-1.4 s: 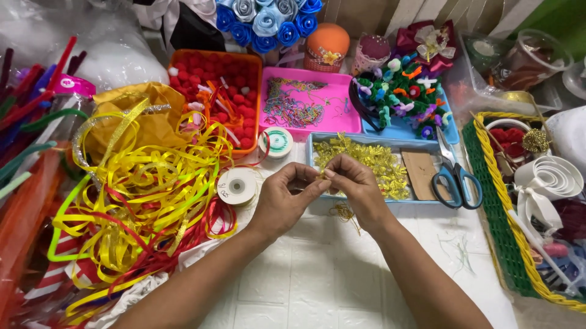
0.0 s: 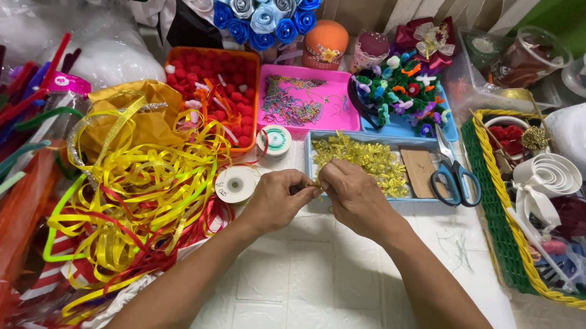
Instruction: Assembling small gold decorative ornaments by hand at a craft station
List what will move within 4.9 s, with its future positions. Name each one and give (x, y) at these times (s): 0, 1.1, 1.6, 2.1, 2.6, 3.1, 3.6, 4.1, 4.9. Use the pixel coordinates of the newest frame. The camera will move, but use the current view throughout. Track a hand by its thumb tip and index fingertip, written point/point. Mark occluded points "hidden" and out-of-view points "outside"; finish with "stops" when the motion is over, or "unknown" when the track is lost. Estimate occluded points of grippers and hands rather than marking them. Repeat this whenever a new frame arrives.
small gold ribbon ornament: (317, 184) (319, 176) (326, 175) hidden hidden hidden hidden hidden hidden
white ribbon spool: (235, 185) (235, 185) (235, 185) (240, 186) (245, 187) (238, 171) (249, 167) (242, 172) (232, 180)
thin gold string: hidden hidden hidden hidden (259, 189) (262, 190) (293, 208) (310, 198) (334, 213)
left hand: (316, 190)/(315, 191) (317, 183)/(316, 182) (315, 177)/(318, 175) (274, 159)/(276, 151) (245, 205)/(248, 166) (245, 185)/(239, 154) (264, 167)/(236, 164) (262, 204)/(265, 179) (316, 222)/(322, 225)
right hand: (321, 180)/(326, 187) (324, 179)/(323, 180) (336, 168)/(332, 176) (376, 147)/(377, 143) (282, 197)/(276, 186) (284, 195)/(286, 195) (334, 219)/(337, 218) (356, 207)/(364, 208) (348, 213)/(352, 216)

